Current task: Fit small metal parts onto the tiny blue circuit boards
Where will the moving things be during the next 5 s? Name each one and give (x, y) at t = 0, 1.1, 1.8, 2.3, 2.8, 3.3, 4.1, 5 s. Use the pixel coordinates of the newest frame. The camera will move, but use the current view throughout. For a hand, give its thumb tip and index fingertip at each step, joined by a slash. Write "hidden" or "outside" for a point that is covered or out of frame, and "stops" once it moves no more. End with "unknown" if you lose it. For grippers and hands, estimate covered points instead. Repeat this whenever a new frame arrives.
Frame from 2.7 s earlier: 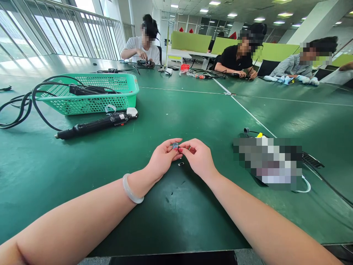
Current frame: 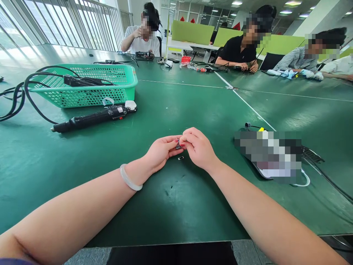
tiny blue circuit board: (178, 146) (174, 140) (181, 146) (173, 135) (175, 137) (177, 137) (180, 142) (182, 143)
small rectangular metal clip: (181, 158) (181, 158) (181, 158) (180, 159) (182, 152) (184, 151) (187, 151) (187, 151)
left hand: (179, 141)/(186, 138) (173, 138)/(177, 135) (181, 142)/(187, 141) (170, 135)/(171, 132) (172, 135)/(173, 133) (174, 137)/(173, 134) (182, 142)/(181, 139) (183, 143)/(182, 141)
right hand: (184, 140)/(181, 147) (187, 140)/(184, 145) (186, 138)/(179, 139) (182, 156)/(181, 161) (186, 149)/(181, 153) (185, 152)/(183, 154) (188, 142)/(187, 145) (188, 144)/(189, 148)

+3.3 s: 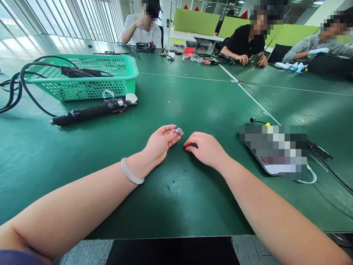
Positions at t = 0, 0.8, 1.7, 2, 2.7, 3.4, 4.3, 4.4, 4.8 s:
tiny blue circuit board: (179, 131) (182, 136) (184, 137) (185, 138) (185, 138) (184, 137) (179, 134) stops
left hand: (176, 131)/(175, 127) (184, 136)/(183, 133) (185, 137)/(184, 134) (187, 139)/(186, 134) (186, 139)/(186, 134) (186, 137)/(186, 132) (181, 137)/(178, 128) (181, 138)/(178, 130) (181, 140)/(180, 131)
right hand: (186, 147)/(185, 149) (191, 136)/(190, 139) (190, 138)/(191, 142) (189, 139)/(191, 142) (189, 140)/(191, 143) (188, 140)/(190, 142) (190, 146)/(190, 145) (191, 145)/(190, 147) (192, 144)/(191, 148)

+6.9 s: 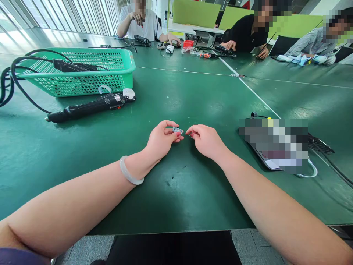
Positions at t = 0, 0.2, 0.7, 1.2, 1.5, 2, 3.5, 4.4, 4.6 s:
small rectangular metal clip: (189, 135) (191, 138) (190, 136) (191, 138) (190, 134) (181, 132) (182, 131) hidden hidden
right hand: (194, 134)/(186, 136) (192, 136)/(190, 136) (196, 134)/(193, 138) (196, 136)/(194, 138) (196, 132)/(193, 137) (187, 132)/(184, 136) (184, 134)/(181, 132) (182, 135)/(178, 133) (181, 136)/(178, 135)

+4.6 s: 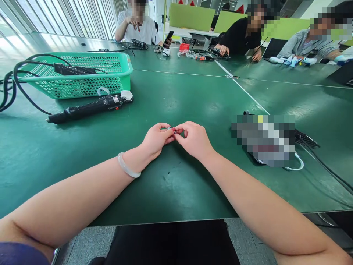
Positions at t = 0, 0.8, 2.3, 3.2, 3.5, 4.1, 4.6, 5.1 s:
tiny blue circuit board: (173, 129) (100, 132) hidden hidden hidden hidden hidden hidden
tiny blue circuit board: hidden hidden hidden (161, 137) (160, 136) (169, 133) (171, 136) (172, 134)
tiny metal contact piece: hidden hidden hidden hidden (170, 148) (175, 134) (174, 137) (176, 134)
left hand: (174, 129)/(170, 127) (104, 131)/(98, 128) (147, 128)/(143, 128) (166, 137)/(165, 137) (164, 134)/(164, 132) (173, 140)/(176, 128) (175, 137)/(177, 133) (175, 140)/(177, 128)
right hand: (176, 134)/(174, 133) (178, 132)/(177, 126) (178, 134)/(174, 131) (176, 143)/(169, 146) (176, 147)/(172, 149) (178, 135)/(178, 131) (175, 139)/(176, 137) (178, 133)/(177, 136)

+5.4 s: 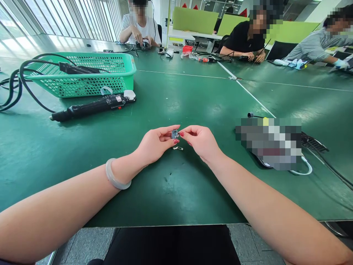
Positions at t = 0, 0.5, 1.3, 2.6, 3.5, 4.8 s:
tiny blue circuit board: (175, 134) (174, 133) (176, 135) (167, 134) (171, 140) (169, 138)
left hand: (178, 142)/(180, 127) (179, 138)/(179, 127) (176, 139)/(179, 127) (166, 132)/(168, 130) (169, 138)/(174, 137) (169, 137)/(172, 135)
right hand: (179, 133)/(180, 136) (181, 133)/(183, 141) (182, 132)/(183, 140) (179, 139)/(177, 144) (181, 134)/(175, 136) (176, 135)/(172, 141)

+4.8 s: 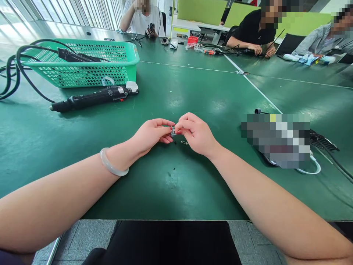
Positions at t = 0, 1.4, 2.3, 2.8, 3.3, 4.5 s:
left hand: (173, 130)/(176, 129) (174, 127)/(176, 127) (176, 124)/(175, 129) (175, 126)/(175, 129) stops
right hand: (181, 128)/(176, 135) (180, 130)/(176, 132) (182, 129)/(176, 126) (181, 129)/(176, 130) (182, 129)/(177, 130) (186, 128)/(176, 127)

